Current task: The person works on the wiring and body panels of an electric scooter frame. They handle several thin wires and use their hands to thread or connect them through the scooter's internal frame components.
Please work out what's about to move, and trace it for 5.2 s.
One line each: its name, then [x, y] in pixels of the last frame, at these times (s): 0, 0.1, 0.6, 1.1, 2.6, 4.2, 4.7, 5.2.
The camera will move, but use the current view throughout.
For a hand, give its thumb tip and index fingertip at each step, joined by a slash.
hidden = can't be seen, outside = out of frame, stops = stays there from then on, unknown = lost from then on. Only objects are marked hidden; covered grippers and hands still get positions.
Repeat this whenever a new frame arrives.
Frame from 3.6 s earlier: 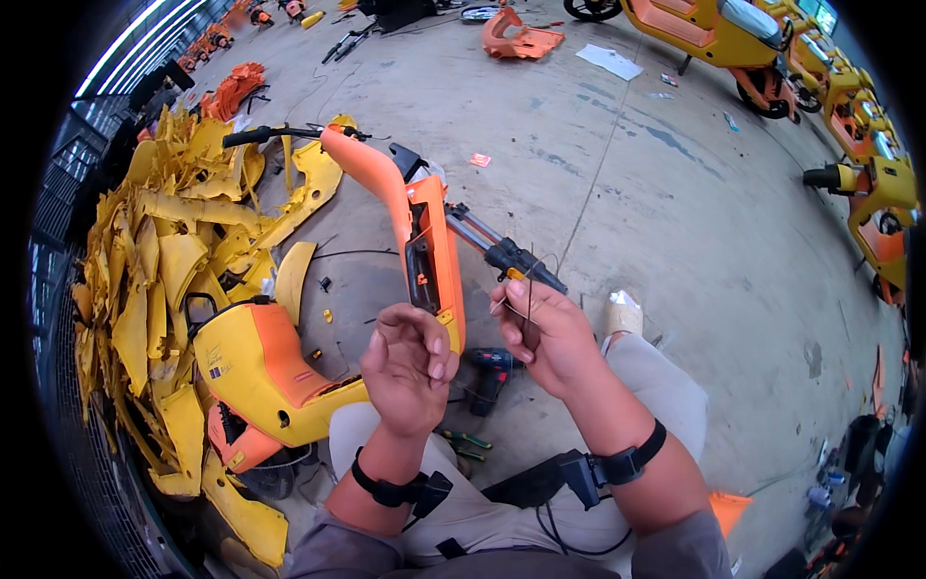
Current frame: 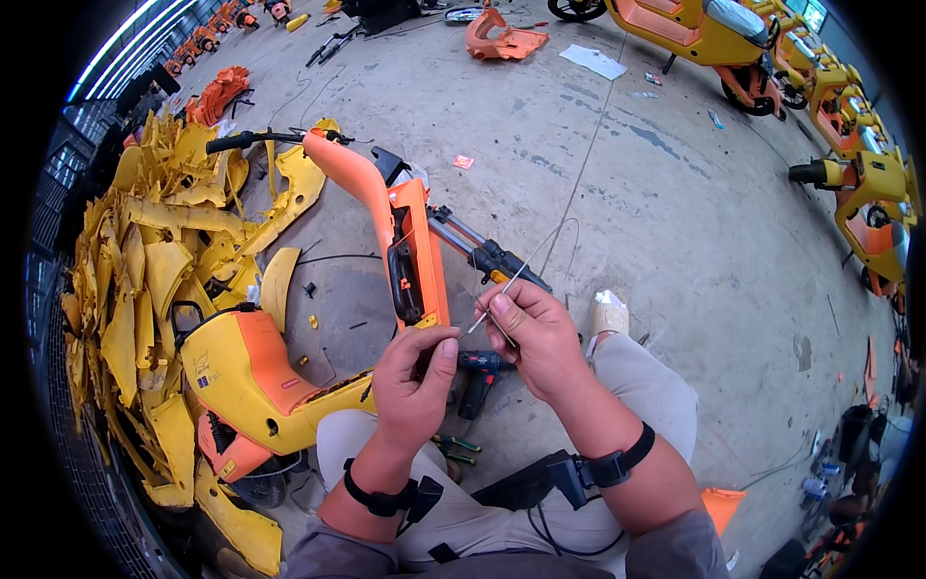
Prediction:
thin steel wire cable: [518, 275] [518, 275] [519, 274] [497, 296] [508, 295] stops
right hand: [497, 293]/[482, 305] [498, 293]/[482, 305] [490, 304]/[478, 315] [491, 310]/[483, 312] [489, 323]/[484, 321] stops

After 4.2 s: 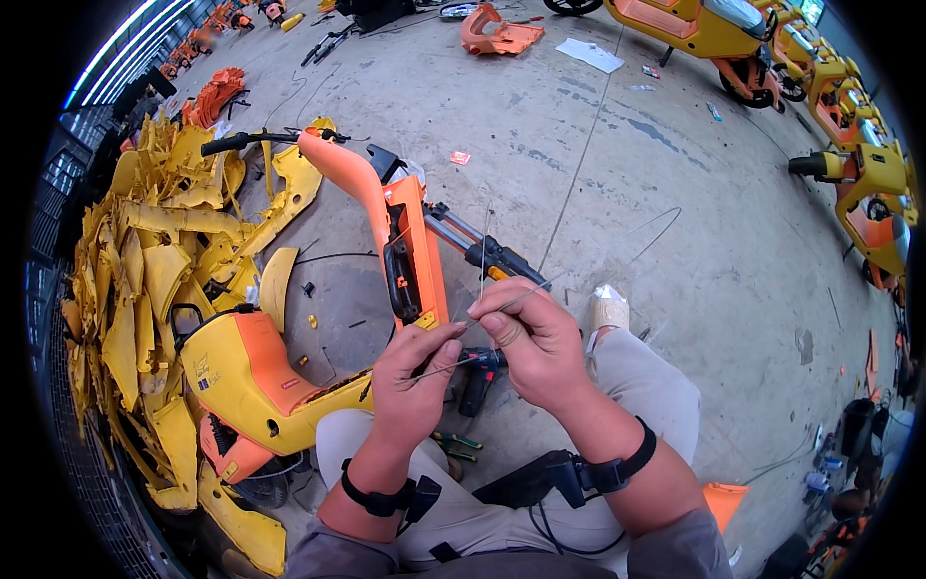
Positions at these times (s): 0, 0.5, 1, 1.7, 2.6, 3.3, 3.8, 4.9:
thin steel wire cable: [503, 294] [503, 294] [504, 294] [479, 289] [475, 286] [504, 284] [501, 276] hidden
right hand: [486, 319]/[482, 317] [486, 320]/[482, 318] [486, 319]/[482, 317] [485, 320]/[483, 322] [454, 346]/[455, 338] [473, 350]/[471, 344] [459, 345]/[458, 336] [451, 349]/[453, 344]

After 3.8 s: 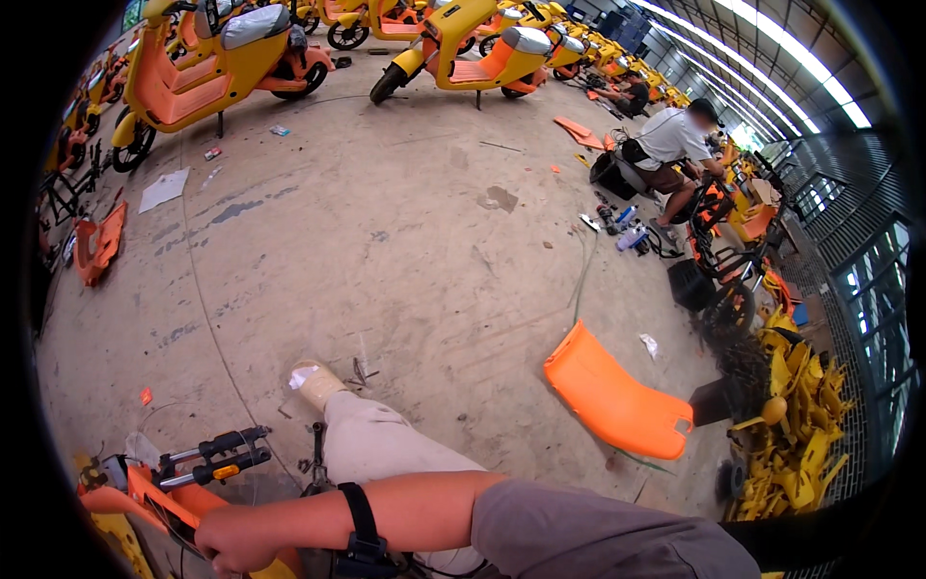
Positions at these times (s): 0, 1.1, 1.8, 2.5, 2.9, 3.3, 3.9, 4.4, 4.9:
thin steel wire cable: [197, 502] hidden hidden hidden hidden hidden [200, 499] [220, 490] [224, 490]

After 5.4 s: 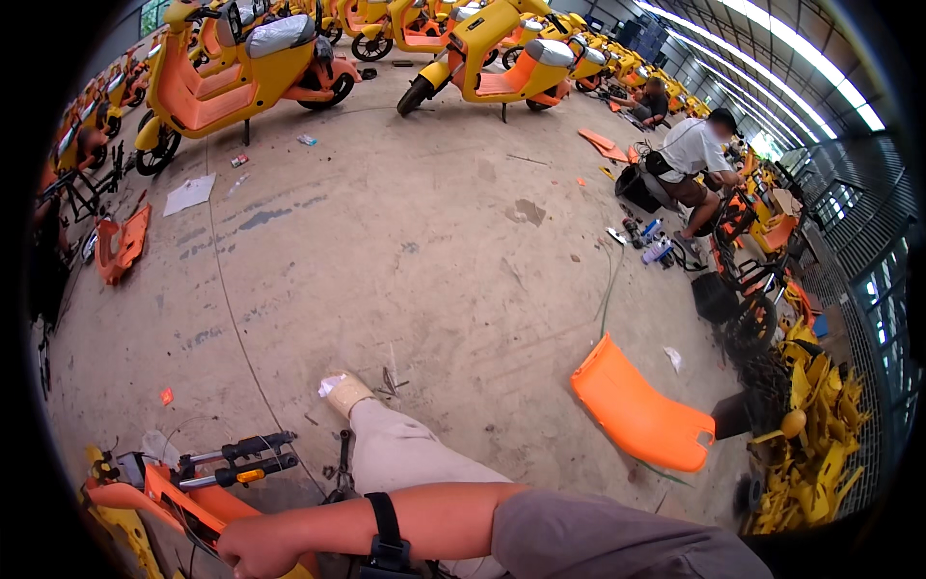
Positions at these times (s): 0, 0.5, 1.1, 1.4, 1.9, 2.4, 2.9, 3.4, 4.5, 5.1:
thin steel wire cable: [253, 495] [258, 495] [282, 490] [273, 516] [218, 534] [222, 544] [225, 541] [223, 540] [213, 518] [202, 520]
left hand: outside outside/[258, 572] [275, 578]/[263, 570] [273, 578]/[262, 570] outside outside outside/[272, 577] outside/[266, 575] [267, 572]/[265, 565] outside/[262, 576]
right hand: [247, 575]/[247, 568] [246, 571]/[247, 565] [262, 565]/[258, 560] [257, 574]/[254, 567] [249, 568]/[261, 566] [248, 569]/[261, 568] [243, 564]/[259, 565] [242, 562]/[259, 564] [237, 555]/[246, 553] [225, 557]/[232, 564]

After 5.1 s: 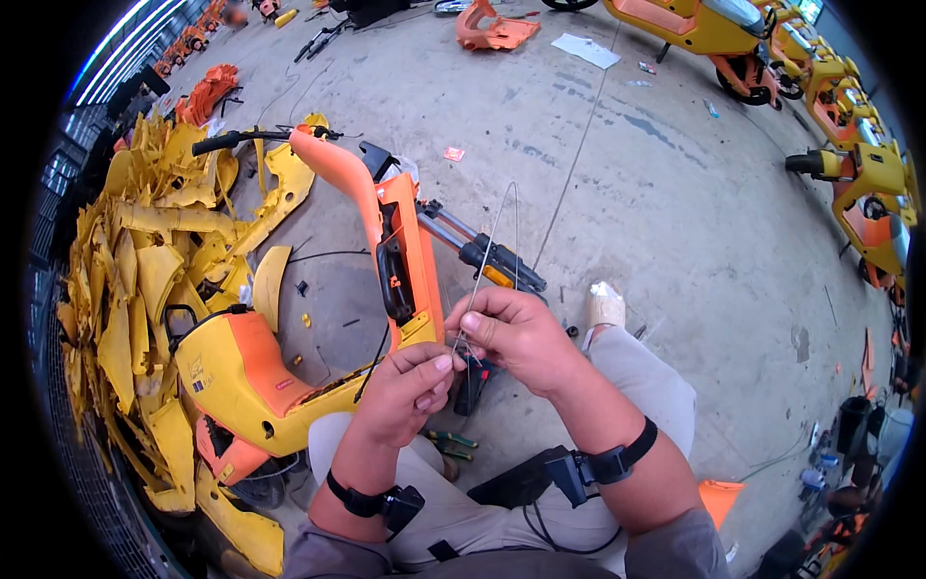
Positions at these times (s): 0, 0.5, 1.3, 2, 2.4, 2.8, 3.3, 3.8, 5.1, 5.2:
thin steel wire cable: [482, 269] [442, 337] [506, 289] [570, 402] [518, 321] [536, 253] [572, 237] [568, 253] [567, 281] [580, 319]
left hand: [442, 359]/[460, 362] [420, 341]/[419, 347] [441, 351]/[451, 347] [354, 448]/[367, 428] [433, 370]/[442, 352] [423, 334]/[411, 310] [411, 318]/[404, 306] unknown
right hand: [462, 317]/[450, 326] [447, 317]/[437, 317] [457, 344]/[456, 340] [536, 390]/[524, 382] [497, 339]/[492, 322] [460, 272]/[461, 270] [478, 272]/[482, 268] [404, 298]/[411, 287] [421, 304]/[434, 302] [394, 328]/[405, 323]

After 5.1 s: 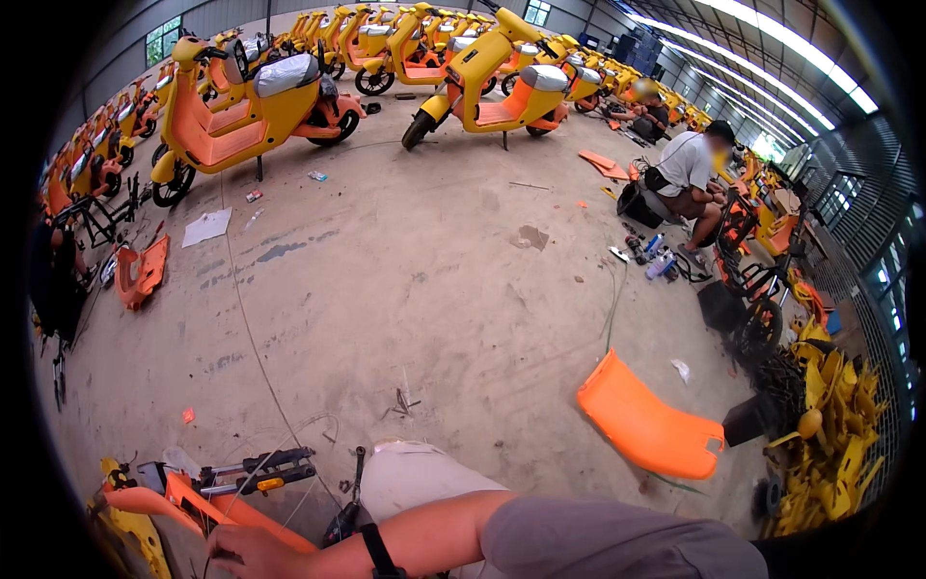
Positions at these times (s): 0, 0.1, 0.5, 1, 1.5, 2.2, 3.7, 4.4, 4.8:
thin steel wire cable: [258, 475] [288, 485] [258, 483] [247, 474] [239, 481] [244, 531] [229, 537] stops
left hand: outside outside outside outside/[249, 576] [255, 565]/[255, 560] outside [249, 577]/[239, 567] stops
right hand: [219, 558]/[221, 552] outside/[226, 573] outside [223, 535]/[225, 530] [222, 524]/[223, 517] [236, 552]/[232, 544] stops

